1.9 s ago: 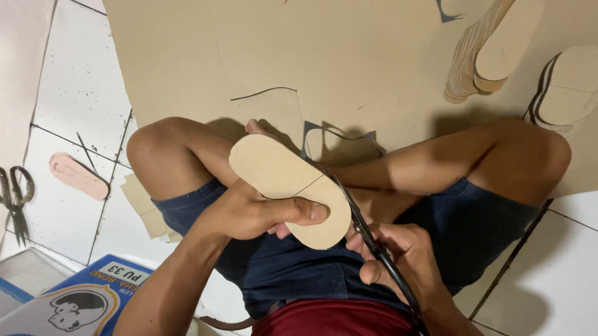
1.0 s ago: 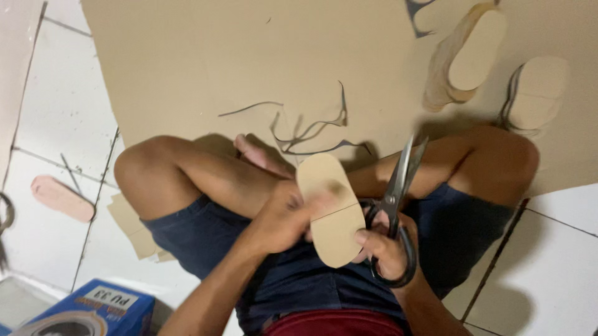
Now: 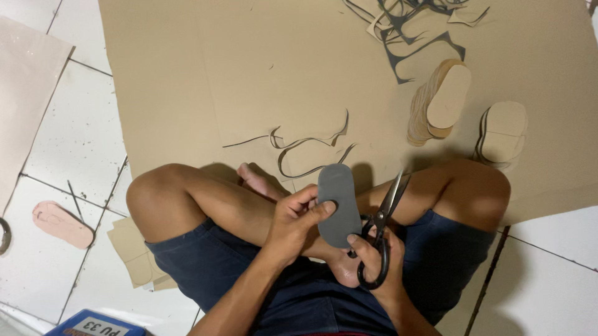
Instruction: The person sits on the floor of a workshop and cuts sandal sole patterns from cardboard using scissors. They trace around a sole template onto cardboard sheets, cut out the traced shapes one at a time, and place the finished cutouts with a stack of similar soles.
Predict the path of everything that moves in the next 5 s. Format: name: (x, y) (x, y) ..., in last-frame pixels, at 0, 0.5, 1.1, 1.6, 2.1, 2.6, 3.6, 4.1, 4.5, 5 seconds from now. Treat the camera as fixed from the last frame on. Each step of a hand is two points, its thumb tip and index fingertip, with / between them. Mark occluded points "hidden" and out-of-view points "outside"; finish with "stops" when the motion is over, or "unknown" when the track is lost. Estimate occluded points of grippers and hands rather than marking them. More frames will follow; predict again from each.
black-handled scissors: (380, 222) (379, 209) (369, 247) (374, 225) (404, 225) (433, 239) (481, 243) (492, 222) (537, 168) (567, 161)
tan sole cutout with gray back: (338, 205) (326, 188) (336, 218) (331, 217) (359, 206) (383, 187) (430, 209) (435, 196) (508, 130) (542, 135)
left hand: (332, 207)/(337, 193) (325, 201)/(328, 186) (324, 203)/(328, 193) (324, 199)/(328, 190) (352, 207)/(344, 176) (383, 195)/(397, 180) (444, 212)/(448, 204) (440, 182)/(448, 178) (525, 145)/(492, 130) (561, 155)/(538, 109)
right hand: (354, 236)/(352, 227) (352, 219)/(351, 208) (347, 248)/(347, 232) (360, 238)/(357, 240) (372, 230)/(378, 220) (399, 237)/(423, 216) (448, 240)/(448, 230) (457, 224)/(461, 225) (520, 163)/(523, 169) (565, 134)/(548, 156)

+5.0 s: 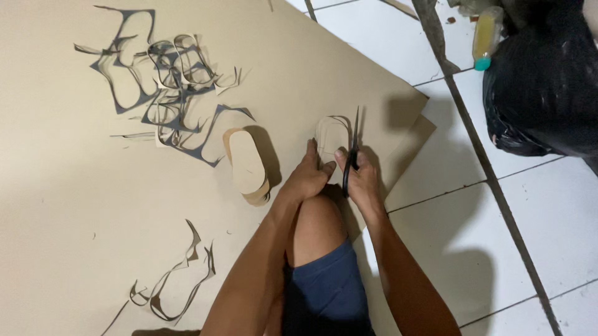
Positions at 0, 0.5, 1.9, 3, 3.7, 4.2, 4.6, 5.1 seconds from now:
black-handled scissors: (353, 155) (332, 209) (242, 268) outside outside outside outside outside
tan sole cutout with gray back: (333, 139) (332, 152) stops
left hand: (343, 157)/(312, 127) (235, 271)/(207, 244) outside outside outside outside outside outside
right hand: (332, 142)/(343, 156) (313, 230)/(311, 220) (229, 276)/(227, 263) outside outside outside outside outside

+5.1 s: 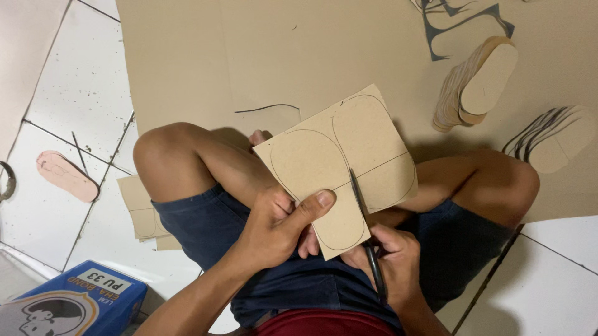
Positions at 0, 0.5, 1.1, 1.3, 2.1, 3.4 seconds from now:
cardboard piece with traced sole outlines: (336, 168) (343, 185) (342, 201) (342, 209) (333, 237) (291, 213)
left hand: (325, 195)/(332, 216) (335, 193)/(335, 222) (318, 186)/(322, 208) (324, 190)/(325, 215) (336, 205)/(339, 218) (327, 204)/(342, 209)
right hand: (343, 240)/(349, 234) (356, 243)/(354, 227) (350, 243)/(352, 226) (350, 250)/(350, 230) (352, 250)/(347, 234) (347, 253)/(339, 230)

